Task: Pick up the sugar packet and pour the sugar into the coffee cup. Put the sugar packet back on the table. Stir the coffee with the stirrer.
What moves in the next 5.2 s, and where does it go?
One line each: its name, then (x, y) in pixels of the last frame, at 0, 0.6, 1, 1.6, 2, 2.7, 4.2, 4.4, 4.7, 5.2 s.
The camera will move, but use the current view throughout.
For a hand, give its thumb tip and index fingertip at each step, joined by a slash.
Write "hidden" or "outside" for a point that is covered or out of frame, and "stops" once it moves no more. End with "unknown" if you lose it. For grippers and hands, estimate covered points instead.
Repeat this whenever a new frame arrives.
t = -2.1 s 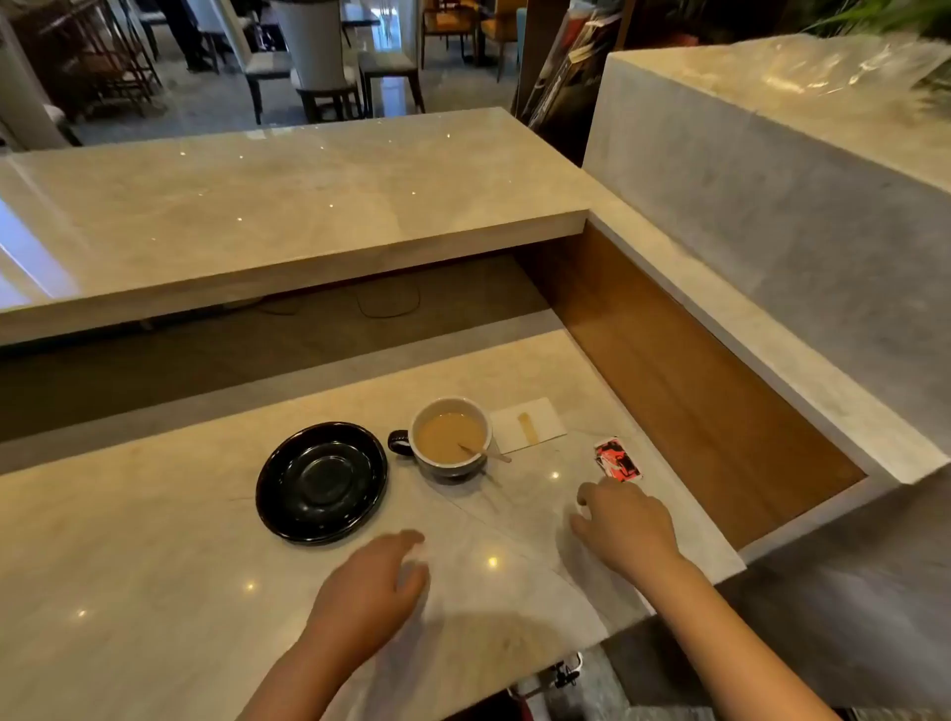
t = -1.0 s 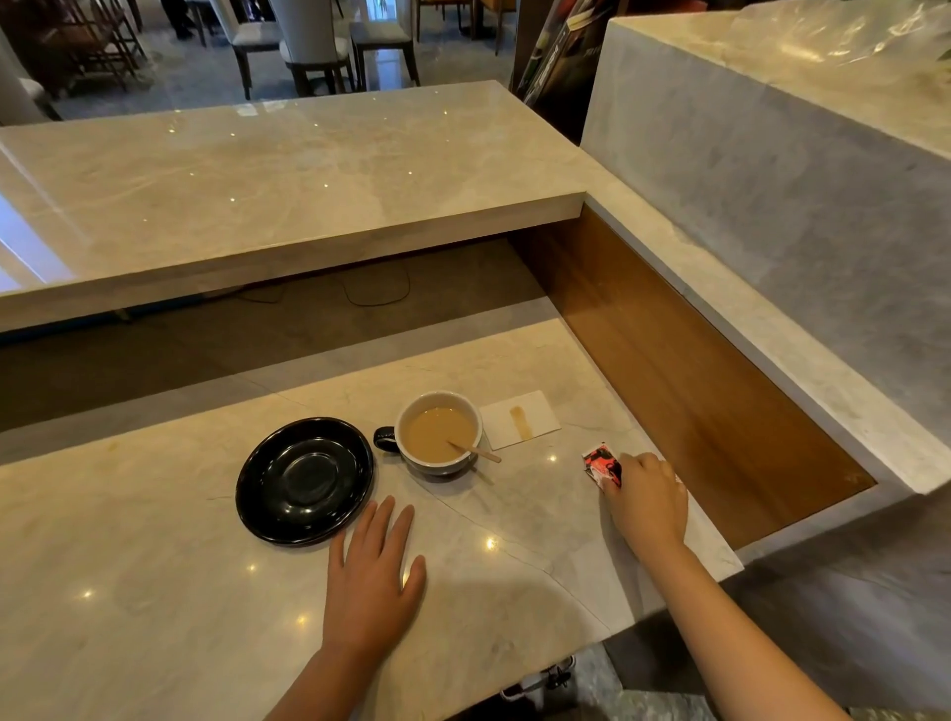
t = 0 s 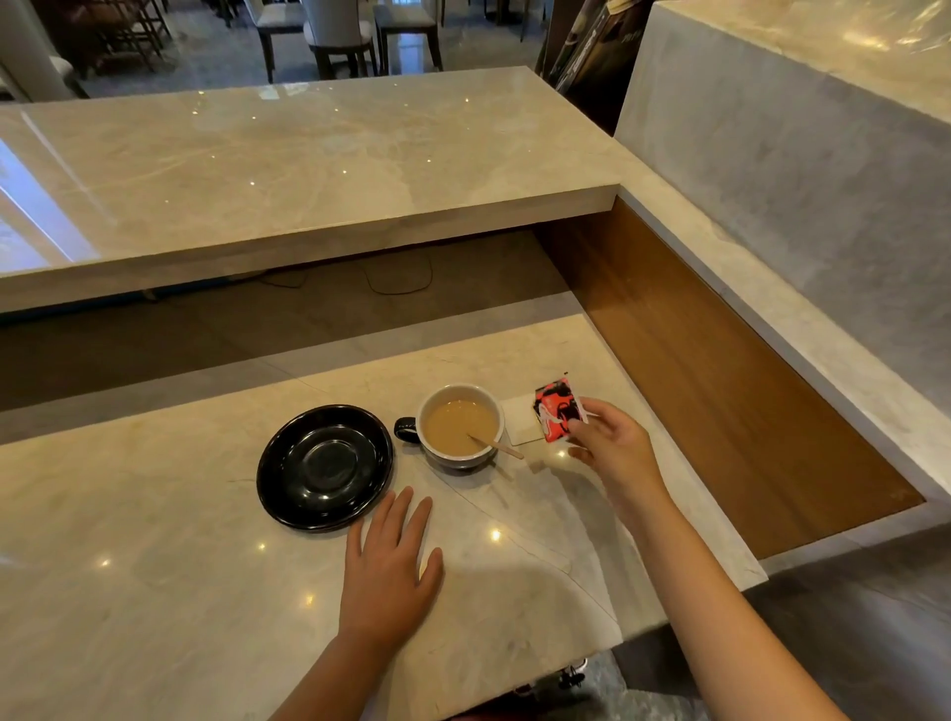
red and black sugar packet: (557, 409) (485, 390) (497, 382) (577, 406) (637, 439) (631, 461) (622, 457) stops
wooden stirrer: (496, 446) (496, 446) (496, 446) (496, 446) (496, 446) (496, 446) (479, 412) (484, 407) (493, 433) (486, 406)
right hand: (566, 422)/(567, 398) (507, 386)/(492, 364) (518, 389)/(510, 375) (587, 424)/(591, 420) (653, 450)/(654, 443) (648, 461)/(656, 446) (489, 406)/(483, 395) (505, 399)/(497, 394) (515, 418)/(504, 417) (513, 399)/(503, 393)

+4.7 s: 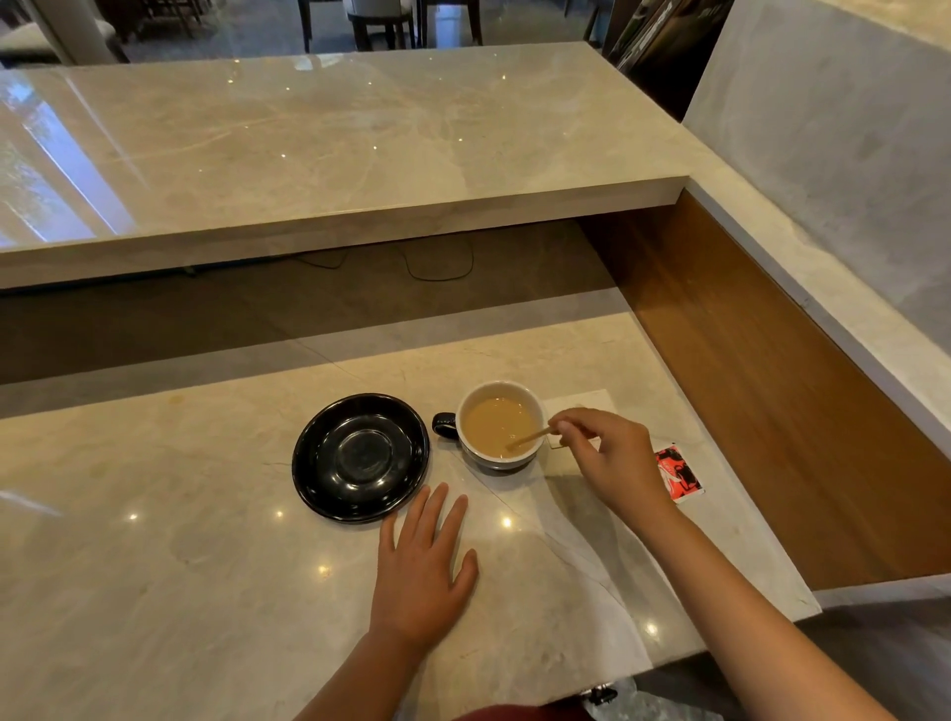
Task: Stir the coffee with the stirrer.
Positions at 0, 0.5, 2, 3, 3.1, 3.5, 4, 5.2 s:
wooden stirrer: (535, 436) (529, 406) (514, 437) (508, 435) (510, 425) (545, 420) (524, 443) (602, 425)
right hand: (563, 423)/(550, 421) (561, 403)/(550, 395) (536, 442)/(524, 429) (535, 441)/(522, 428) (536, 431)/(526, 417) (567, 426)/(559, 419) (564, 435)/(545, 433) (631, 460)/(622, 441)

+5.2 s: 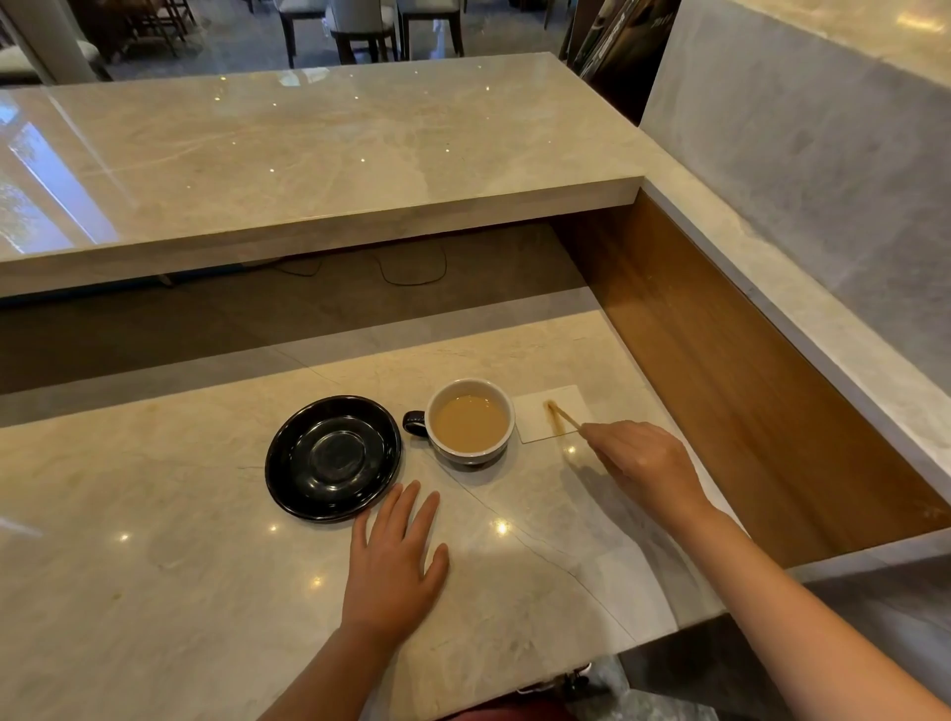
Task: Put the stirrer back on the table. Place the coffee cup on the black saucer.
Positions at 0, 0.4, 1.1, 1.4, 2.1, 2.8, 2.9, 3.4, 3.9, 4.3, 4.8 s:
black and white coffee cup: (470, 421) (470, 421) (470, 421) (470, 421) (464, 423) (355, 421) (348, 426) (337, 431) (334, 432) (330, 434) (326, 438)
right hand: (595, 450)/(585, 431) (600, 507)/(583, 476) (549, 474)/(548, 453) (462, 460)/(469, 383) (461, 467)/(432, 386) (353, 465)/(320, 382) (347, 468)/(313, 389) (334, 472)/(304, 395) (355, 468)/(322, 385) (348, 472)/(322, 388) (341, 475)/(318, 391)

